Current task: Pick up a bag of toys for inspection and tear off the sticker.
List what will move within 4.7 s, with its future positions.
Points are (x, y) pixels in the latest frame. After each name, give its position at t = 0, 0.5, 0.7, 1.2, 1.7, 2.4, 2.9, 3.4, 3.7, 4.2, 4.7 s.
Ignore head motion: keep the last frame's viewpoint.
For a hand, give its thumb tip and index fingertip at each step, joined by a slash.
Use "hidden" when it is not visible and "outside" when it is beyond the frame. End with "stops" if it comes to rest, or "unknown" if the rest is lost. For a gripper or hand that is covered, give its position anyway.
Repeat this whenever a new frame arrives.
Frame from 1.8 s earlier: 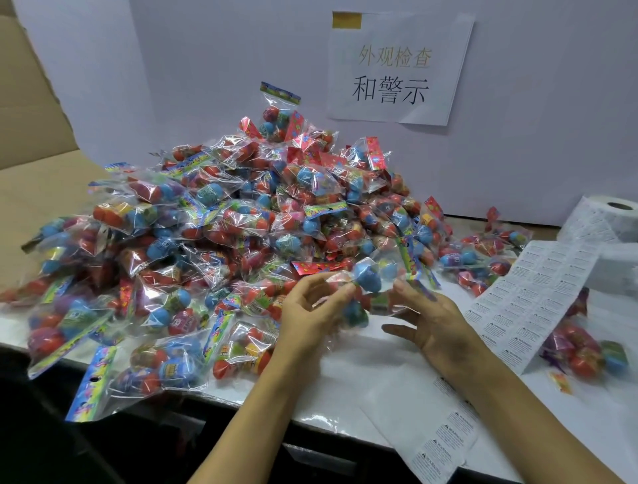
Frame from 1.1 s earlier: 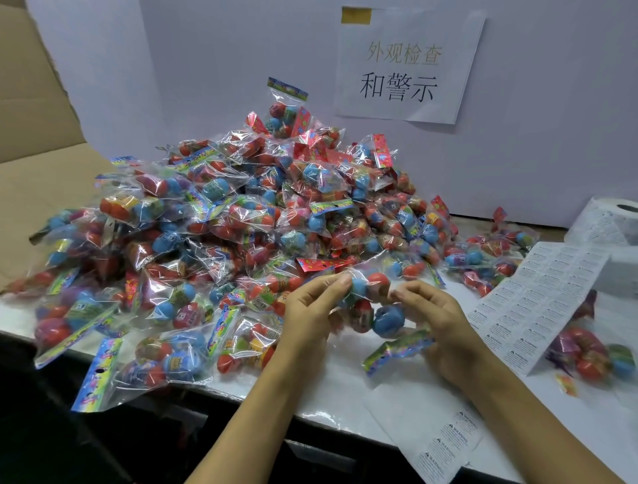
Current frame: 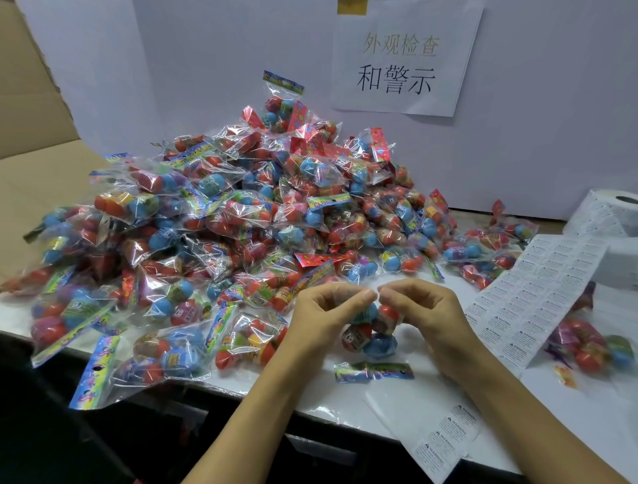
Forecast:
clear bag of blue and red toy eggs: (371, 332) (364, 329) (370, 320) (380, 278) (369, 275) (383, 283) (384, 282) (353, 302) (358, 313) (368, 323) (372, 323)
left hand: (368, 288)/(371, 296) (351, 276)/(363, 289) (348, 268)/(362, 286) (356, 286)/(355, 278) (363, 292)/(361, 269) (361, 285)/(359, 271) (358, 287)/(356, 273) (356, 277)/(357, 268) (335, 270)/(365, 275) (348, 278)/(358, 283) (350, 266)/(361, 281)
right hand: (384, 291)/(376, 293) (388, 291)/(383, 294) (396, 285)/(391, 289) (425, 268)/(421, 266) (412, 267)/(397, 276) (400, 290)/(386, 269) (397, 290)/(386, 267) (383, 296)/(371, 283) (403, 279)/(390, 276) (395, 291)/(391, 293) (404, 284)/(390, 285)

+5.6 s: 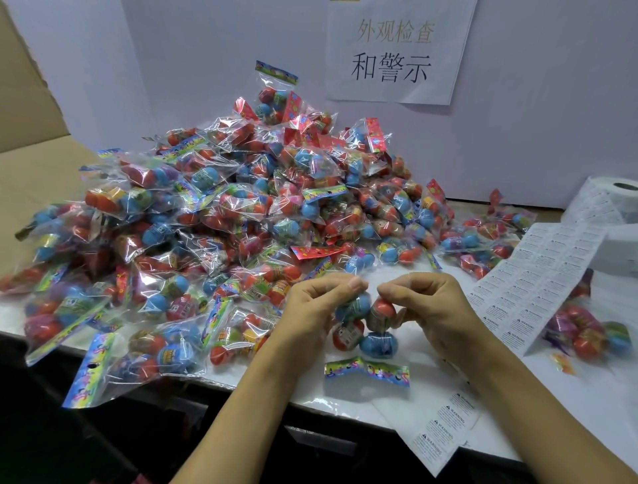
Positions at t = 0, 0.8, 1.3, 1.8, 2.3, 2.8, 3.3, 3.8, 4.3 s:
clear bag of blue and red toy eggs: (365, 328) (377, 324) (388, 348) (365, 285) (380, 282) (371, 281) (357, 288) (360, 296) (365, 319)
left hand: (357, 281)/(362, 291) (326, 257)/(362, 282) (373, 298)/(370, 307) (330, 265)/(335, 267) (348, 275)/(355, 274) (367, 292)/(369, 283) (352, 284)/(347, 282) (355, 273)/(354, 270) (364, 286)/(364, 290)
right hand: (378, 289)/(375, 294) (396, 266)/(373, 284) (388, 276)/(373, 303) (414, 249)/(377, 269) (400, 278)/(387, 271) (391, 275)/(382, 264) (372, 292)/(365, 302) (369, 302)/(372, 310) (372, 292)/(371, 306)

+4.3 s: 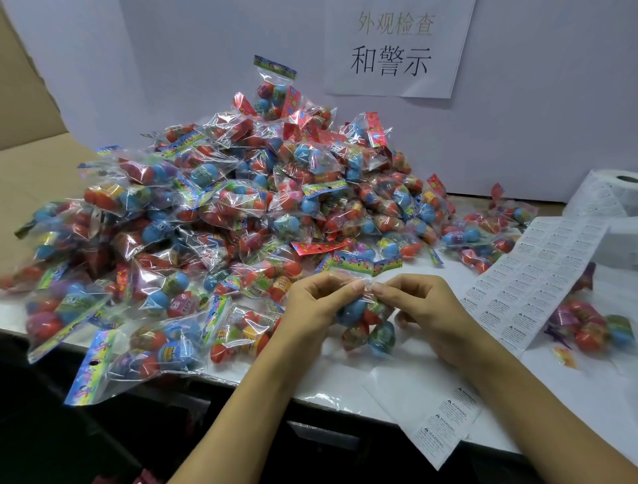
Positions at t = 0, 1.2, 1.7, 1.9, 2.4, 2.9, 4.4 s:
clear bag of blue and red toy eggs: (366, 314) (367, 273) (368, 277) (368, 283) (366, 301) (387, 275) (355, 267)
left hand: (365, 281)/(365, 286) (373, 294)/(359, 266) (371, 298)/(356, 267) (359, 273)/(355, 268) (356, 279)/(361, 279) (371, 283)/(365, 272) (426, 367)/(397, 335)
right hand: (373, 287)/(372, 301) (377, 278)/(374, 297) (375, 290)/(371, 299) (372, 297)/(370, 303) (376, 276)/(365, 302) (401, 249)/(388, 279) (431, 243)/(413, 261)

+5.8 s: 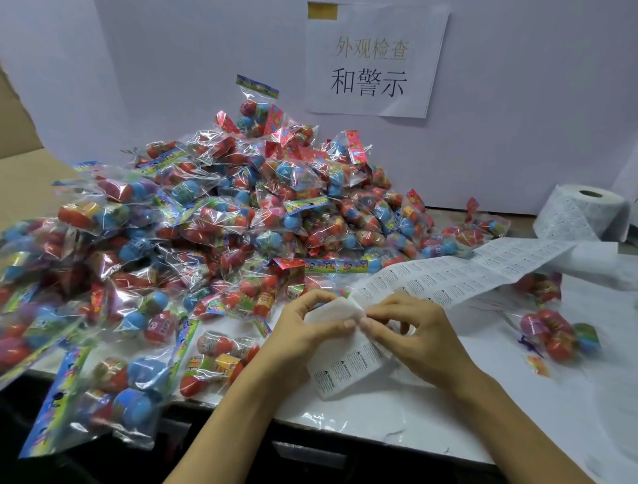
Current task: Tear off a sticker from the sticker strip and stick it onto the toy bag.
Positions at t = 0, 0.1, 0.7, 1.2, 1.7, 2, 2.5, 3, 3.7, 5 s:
clear bag of blue and red toy eggs: (336, 281) (336, 281) (336, 281) (336, 281) (336, 281) (336, 281) (336, 281) (345, 310) (362, 302) (384, 271)
long white sticker strip: (434, 282) (434, 282) (439, 277) (475, 309) stops
small white warning sticker: (365, 322) (365, 322) (377, 326) (423, 283) (388, 294) (369, 315) (366, 314) (402, 257) (417, 262) (452, 248)
clear bag of red toy eggs with yellow and green wrappers: (215, 364) (215, 364) (215, 364) (215, 364) (215, 364) (215, 364) (215, 364) (215, 364) (215, 364) (331, 276)
left hand: (365, 330)/(351, 308) (362, 328)/(350, 312) (359, 328)/(351, 288) (391, 349)/(389, 322) (363, 310)/(367, 325) (359, 307)/(368, 329) (351, 309)/(359, 324) (340, 304)/(324, 309) (359, 319)/(343, 291) (352, 288)/(358, 276)
right hand: (362, 323)/(358, 316) (362, 321)/(355, 316) (372, 321)/(374, 326) (424, 281)/(424, 293) (393, 294)/(405, 292) (367, 325)/(378, 316) (369, 317)/(372, 318) (378, 300)/(403, 266) (383, 304)/(415, 267) (413, 274)/(449, 250)

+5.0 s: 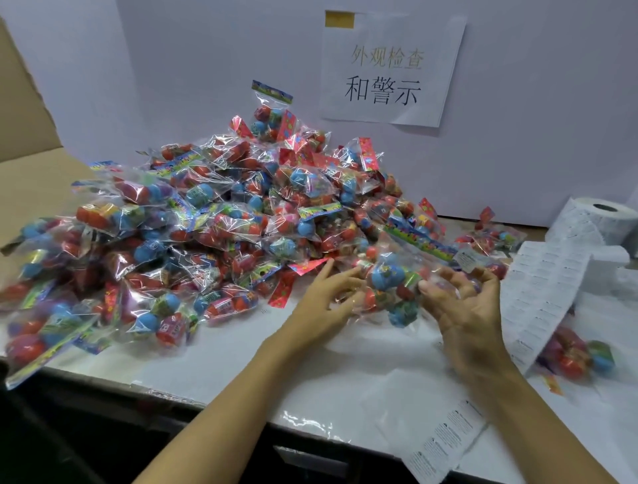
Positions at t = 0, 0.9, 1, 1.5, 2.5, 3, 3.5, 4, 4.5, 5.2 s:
clear bag of blue and red toy eggs: (397, 281) (327, 283) (328, 284) (331, 284) (335, 287) (337, 288) (335, 284) (328, 292) (332, 286) (337, 292)
small white warning sticker: (466, 260) (369, 292) (366, 296) (355, 304) (357, 308) (359, 312) (357, 308) (344, 314) (351, 312) (354, 318)
left hand: (362, 296)/(368, 284) (348, 309)/(335, 273) (346, 311)/(331, 272) (341, 304)/(340, 274) (350, 311)/(342, 276) (357, 319)/(348, 282) (350, 311)/(343, 275) (344, 307)/(338, 287) (354, 313)/(345, 281) (345, 319)/(344, 282)
right hand: (426, 285)/(463, 262) (378, 297)/(374, 305) (375, 299)/(372, 310) (364, 305)/(366, 310) (379, 291)/(391, 319) (362, 302)/(369, 321) (369, 297)/(367, 317) (353, 310)/(353, 326) (360, 304)/(356, 320) (362, 308)/(360, 328)

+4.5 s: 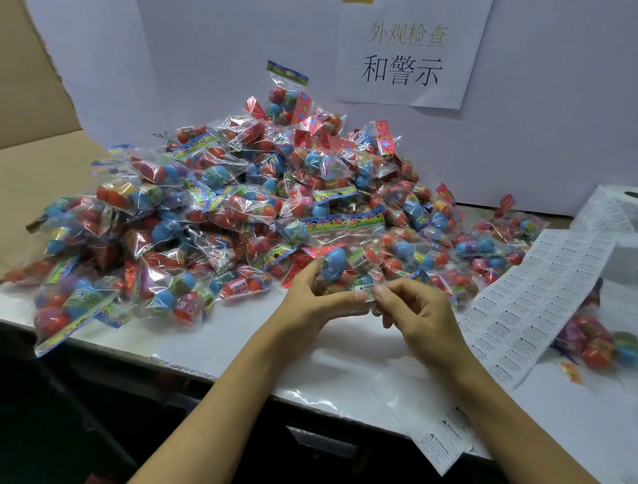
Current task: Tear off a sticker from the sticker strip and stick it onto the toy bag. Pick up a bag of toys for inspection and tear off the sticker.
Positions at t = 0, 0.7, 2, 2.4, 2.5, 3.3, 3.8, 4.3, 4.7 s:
clear bag of blue and red toy eggs: (348, 265) (352, 272) (475, 334) outside outside hidden hidden hidden hidden
right hand: (375, 287)/(370, 302) (377, 290)/(374, 311) (476, 330)/(481, 333) outside outside (390, 291)/(373, 285) (405, 299)/(393, 295) (378, 281)/(388, 279) (367, 308)/(375, 282)

